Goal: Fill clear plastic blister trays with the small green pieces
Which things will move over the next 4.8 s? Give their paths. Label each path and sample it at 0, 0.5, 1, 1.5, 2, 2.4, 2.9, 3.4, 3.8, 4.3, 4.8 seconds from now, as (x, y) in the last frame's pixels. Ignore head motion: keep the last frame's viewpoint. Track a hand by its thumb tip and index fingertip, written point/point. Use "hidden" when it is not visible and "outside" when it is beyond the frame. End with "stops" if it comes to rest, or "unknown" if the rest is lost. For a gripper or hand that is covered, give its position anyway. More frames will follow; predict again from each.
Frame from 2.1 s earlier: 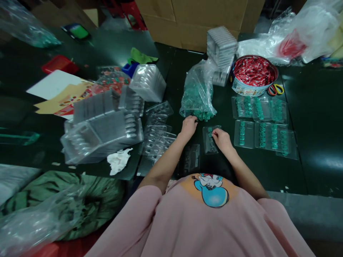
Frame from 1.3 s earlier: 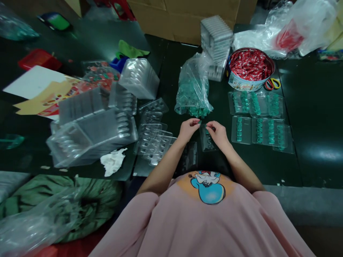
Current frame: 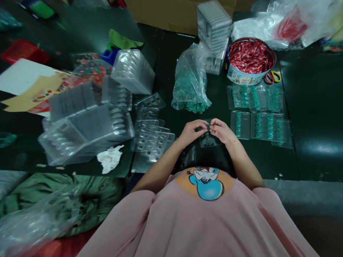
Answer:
small green piece: hidden hidden hidden hidden hidden (203, 106) (204, 116) (207, 123) (207, 128) stops
left hand: (207, 130)/(206, 130) (204, 123)/(202, 123) (206, 123)/(204, 122) (207, 133)/(210, 129) (208, 134)/(209, 132) (208, 133)/(210, 128) (203, 118)/(201, 115) (206, 124)/(205, 120) (206, 127)/(207, 124) (209, 139)/(212, 137) (208, 138)/(211, 138)
right hand: (209, 127)/(212, 125) (207, 128)/(204, 127) (207, 128)/(202, 125) (218, 126)/(215, 123) (217, 126)/(214, 123) (204, 110)/(200, 105) (204, 120)/(201, 115) (209, 125)/(209, 123) (209, 126)/(208, 124) (218, 125)/(218, 124) (214, 124)/(213, 123)

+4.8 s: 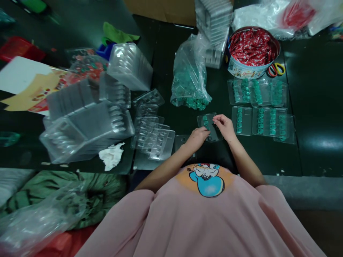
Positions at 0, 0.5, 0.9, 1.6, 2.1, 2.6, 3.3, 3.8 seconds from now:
small green piece: hidden (202, 108) (204, 109) (216, 114) (215, 115) (215, 114) (208, 122) (207, 128)
left hand: (209, 135)/(211, 134) (211, 136)/(214, 135) (212, 137)/(216, 135) (214, 136)/(217, 133) (215, 134)/(217, 134) (216, 134)/(217, 134) (207, 123)/(207, 119) (207, 130)/(208, 123)
right hand: (214, 120)/(213, 119) (204, 111)/(202, 107) (206, 111)/(204, 110) (218, 115)/(218, 113) (217, 116)/(216, 114) (217, 115)/(217, 114) (210, 122)/(208, 120) (207, 130)/(209, 129)

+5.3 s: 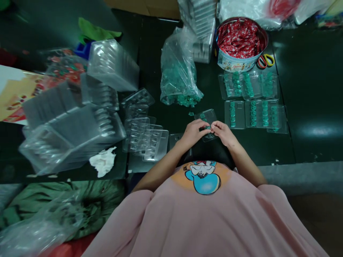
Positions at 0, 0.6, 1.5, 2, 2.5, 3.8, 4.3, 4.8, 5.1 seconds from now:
clear plastic blister tray: (207, 126) (207, 125) (207, 124) (213, 121) (241, 114) stops
clear plastic blister tray: (178, 146) (178, 146) (178, 146) (178, 146) (178, 146) (191, 133) stops
left hand: (210, 130)/(209, 128) (212, 140)/(209, 136) (210, 141)/(213, 137) (207, 141)/(212, 137) (191, 116)/(193, 110) (183, 116)/(186, 114) (185, 111)/(187, 111) (187, 113)/(186, 114) (188, 113)/(186, 116)
right hand: (211, 125)/(212, 128) (217, 129)/(217, 130) (218, 123)/(215, 121) (227, 117)/(222, 110) (253, 112)/(252, 105) (193, 116)/(191, 113) (190, 113)/(188, 112) (189, 117)/(186, 116) (190, 119)/(187, 116)

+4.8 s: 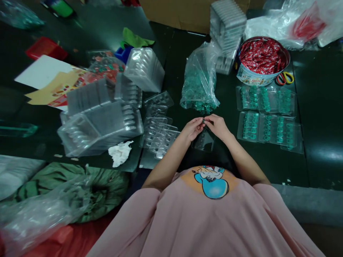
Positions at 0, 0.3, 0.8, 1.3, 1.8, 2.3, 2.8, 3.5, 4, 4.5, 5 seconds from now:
clear plastic blister tray: (204, 138) (204, 138) (204, 138) (204, 138) (204, 137) (204, 137) (205, 137) (211, 134) stops
small green piece: hidden hidden hidden hidden hidden hidden hidden (207, 112) (207, 116) (205, 120) (206, 122)
left hand: (204, 118)/(202, 119) (204, 118)/(202, 120) (206, 119)/(202, 121) (206, 120)/(204, 122) (205, 125)/(203, 120) (204, 127)/(206, 121) (206, 128)/(209, 125) (203, 120)/(205, 117) (205, 118)/(205, 115) (205, 121)/(204, 119) (205, 122)/(202, 121)
right hand: (205, 122)/(202, 121) (205, 124)/(203, 121) (207, 123)/(203, 122) (207, 123)/(205, 123) (210, 122)/(208, 123) (214, 122)/(212, 123) (215, 122)/(211, 123) (208, 112)/(206, 110) (207, 119)/(206, 112) (205, 123)/(205, 119) (208, 123)/(210, 125)

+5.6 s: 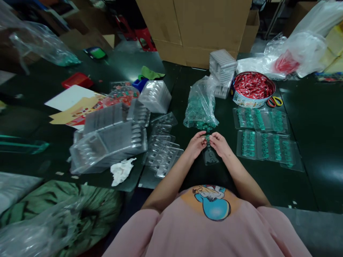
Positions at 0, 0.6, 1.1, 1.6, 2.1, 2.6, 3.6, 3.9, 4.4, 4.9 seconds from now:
left hand: (207, 139)/(206, 135) (206, 140)/(206, 137) (209, 147)/(210, 143) (206, 146)/(209, 144) (207, 146)/(208, 144) (206, 147)/(209, 142) (208, 141)/(207, 135) (209, 143)/(209, 138) (205, 142)/(205, 140) (208, 143)/(207, 141)
right hand: (209, 137)/(212, 139) (214, 137)/(216, 137) (216, 140)/(217, 141) (211, 145)/(207, 143) (211, 146)/(208, 144) (212, 140)/(209, 140) (211, 139)/(207, 137) (210, 142)/(207, 140) (209, 144)/(207, 142) (209, 145)/(209, 141)

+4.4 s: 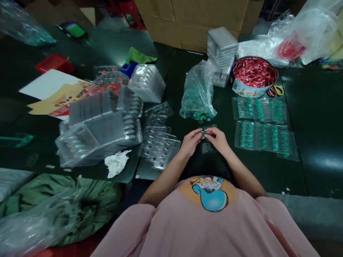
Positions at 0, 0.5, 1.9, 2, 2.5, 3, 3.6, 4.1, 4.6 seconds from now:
clear plastic blister tray: (208, 140) (208, 140) (207, 139) (207, 140) (207, 140) (207, 144) (208, 156) (207, 147) (209, 140)
left hand: (202, 133)/(202, 131) (205, 134)/(204, 132) (204, 136)/(204, 136) (203, 135)/(205, 136) (204, 136)/(205, 137) (205, 139)/(205, 139) (203, 158)/(201, 155) (207, 149)/(205, 148) (209, 149)/(208, 150)
right hand: (206, 135)/(204, 133) (206, 136)/(206, 132) (208, 136)/(209, 136) (207, 136)/(209, 135) (207, 135)/(210, 132) (209, 139)/(211, 135) (207, 156)/(210, 153) (207, 151)/(208, 149) (211, 148)/(211, 145)

